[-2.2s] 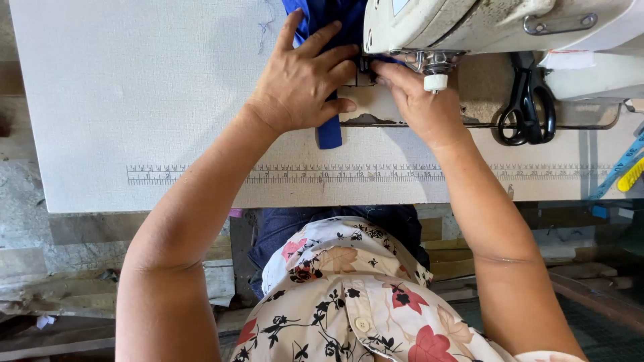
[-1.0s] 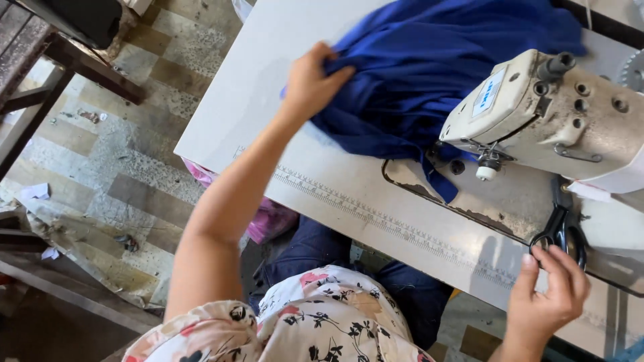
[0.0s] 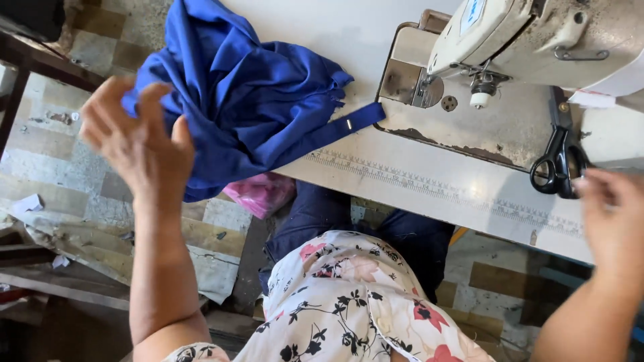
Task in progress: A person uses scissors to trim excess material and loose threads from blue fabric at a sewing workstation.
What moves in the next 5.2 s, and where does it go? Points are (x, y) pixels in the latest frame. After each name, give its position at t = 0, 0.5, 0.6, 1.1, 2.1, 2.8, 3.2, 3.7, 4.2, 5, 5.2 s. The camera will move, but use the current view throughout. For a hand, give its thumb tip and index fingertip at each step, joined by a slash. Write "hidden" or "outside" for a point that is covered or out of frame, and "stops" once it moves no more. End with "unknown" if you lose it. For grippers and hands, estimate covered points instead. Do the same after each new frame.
blue fabric garment: (241, 101) (222, 108) (220, 107) (219, 110) (217, 105) (222, 115) (221, 106) (302, 178) (404, 246) (392, 218) (397, 218)
black-handled tailor scissors: (560, 133) (552, 131) (547, 136) (395, 214) (531, 176) (529, 160) stops
left hand: (179, 116)/(174, 100) (325, 112)/(332, 89) (332, 124)/(333, 92) (320, 108)/(318, 103) (338, 142)/(323, 115) (317, 132)/(318, 110) (300, 123)/(288, 127) (372, 199)/(371, 144) (450, 261)/(473, 234) (397, 180)/(398, 159) (401, 183)/(401, 158)
right hand: (559, 186)/(569, 173) (542, 177)/(560, 144) (538, 184)/(563, 148) (444, 276)/(412, 219) (508, 224)/(532, 217) (344, 201)/(334, 191) (322, 174)/(313, 151) (424, 250)/(454, 220) (505, 263)/(512, 234) (459, 179)/(465, 173) (461, 182)/(466, 175)

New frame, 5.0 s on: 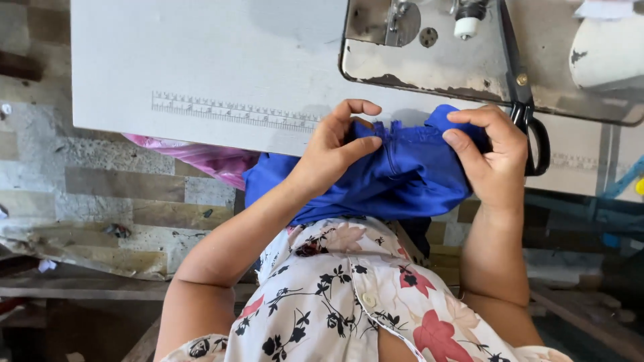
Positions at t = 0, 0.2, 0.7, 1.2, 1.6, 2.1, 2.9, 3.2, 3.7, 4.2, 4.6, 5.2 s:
blue fabric garment: (377, 181) (383, 180) (369, 190) (355, 185) (348, 195) (355, 197) (353, 189) (363, 201) (365, 211) (354, 206) (365, 210) (367, 203)
left hand: (378, 139)/(377, 114) (383, 141)/(380, 112) (392, 145)/(391, 113) (386, 131)/(370, 118) (395, 141)/(381, 126) (402, 141)/(388, 120) (381, 163)/(398, 127) (407, 198)/(427, 129) (413, 190)/(414, 175) (407, 175)/(407, 161) (399, 207)/(410, 171) (386, 175)/(397, 162)
right hand: (447, 129)/(454, 120) (449, 132)/(455, 123) (407, 143)/(401, 139) (394, 206)/(401, 209) (400, 151)/(401, 140) (393, 184)/(395, 182) (416, 177)/(423, 169) (429, 178)/(435, 170) (425, 186)/(430, 177) (408, 204)/(415, 195) (411, 200)/(415, 198) (470, 164)/(464, 167)

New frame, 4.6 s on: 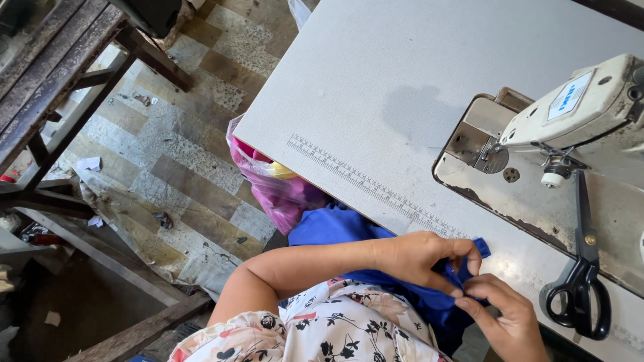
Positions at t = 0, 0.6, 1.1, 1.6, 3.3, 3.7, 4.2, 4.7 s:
blue fabric garment: (418, 290) (422, 284) (436, 261) (437, 262) (420, 265) (450, 273) (455, 283) (449, 255)
left hand: (455, 298)/(474, 271) (458, 262)/(469, 256) (454, 210)/(452, 221) (454, 211)/(459, 221) (483, 290)/(472, 299) (485, 257)/(476, 264) (488, 291)/(484, 281) (478, 224)/(473, 224)
right hand: (462, 300)/(466, 300) (527, 292)/(520, 294) (600, 285)/(584, 287) (462, 240)/(479, 234) unknown

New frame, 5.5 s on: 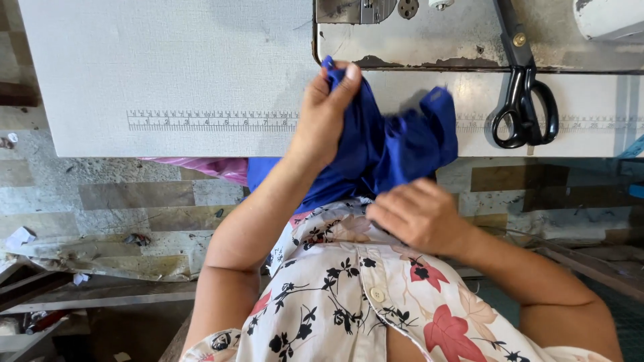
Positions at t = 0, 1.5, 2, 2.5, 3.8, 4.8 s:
blue fabric garment: (362, 156) (365, 160) (359, 153) (356, 156) (378, 146) (352, 156)
left hand: (364, 76)/(361, 88) (367, 106)/(371, 108) (327, 84)/(330, 90) (343, 98)/(347, 102) (325, 66)/(324, 75) (332, 67)/(336, 85)
right hand: (376, 197)/(377, 199) (475, 121)/(463, 135) (558, 79)/(570, 83) (402, 119)/(399, 128) outside (360, 112)/(360, 110)

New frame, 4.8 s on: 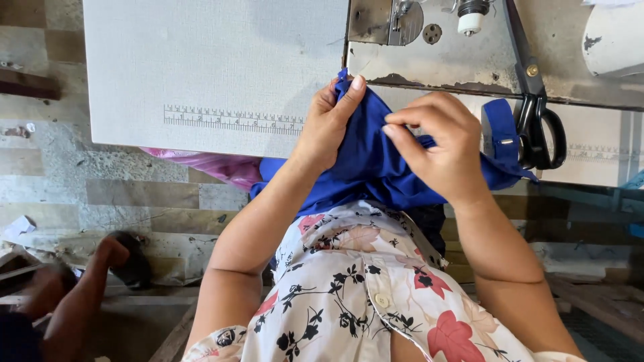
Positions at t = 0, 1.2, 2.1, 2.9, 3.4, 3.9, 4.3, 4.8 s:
blue fabric garment: (372, 161) (365, 216) (340, 205) (340, 208) (329, 210) (221, 55) (227, 27) (226, 30)
left hand: (360, 79)/(361, 96) (376, 225)/(381, 238) (334, 231)/(330, 210) (310, 235)/(310, 216) (259, 212)/(262, 203) outside outside outside
right hand: (386, 119)/(387, 117) (467, 230)/(503, 205) (406, 184)/(412, 124) (384, 218)/(383, 179) (390, 206)/(372, 192) (354, 99)/(353, 70) (384, 110)/(383, 74) (390, 96)/(390, 66)

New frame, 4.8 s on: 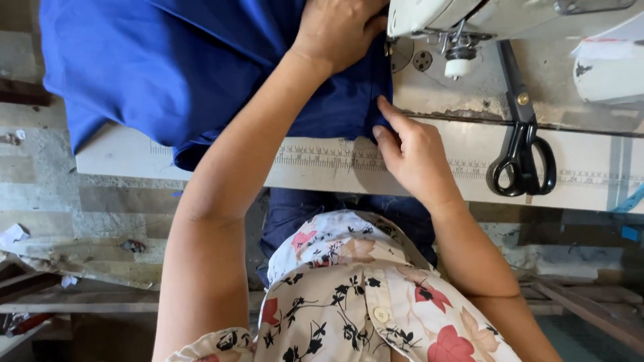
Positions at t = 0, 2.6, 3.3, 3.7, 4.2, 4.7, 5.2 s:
blue fabric garment: (211, 65) (216, 61) (209, 53) (205, 22) (204, 36) (209, 30) (204, 27)
left hand: (385, 22)/(385, 5) (375, 15)/(371, 16) (380, 79)/(385, 73) (374, 73)/(379, 73) (370, 70)/(372, 78) (366, 82)/(377, 75) (359, 55)/(372, 58)
right hand: (379, 132)/(378, 101) (410, 120)/(407, 114) (417, 73)/(407, 74) (427, 69)/(432, 62) (394, 101)/(388, 99) (400, 80)/(400, 76) (381, 60)/(385, 55)

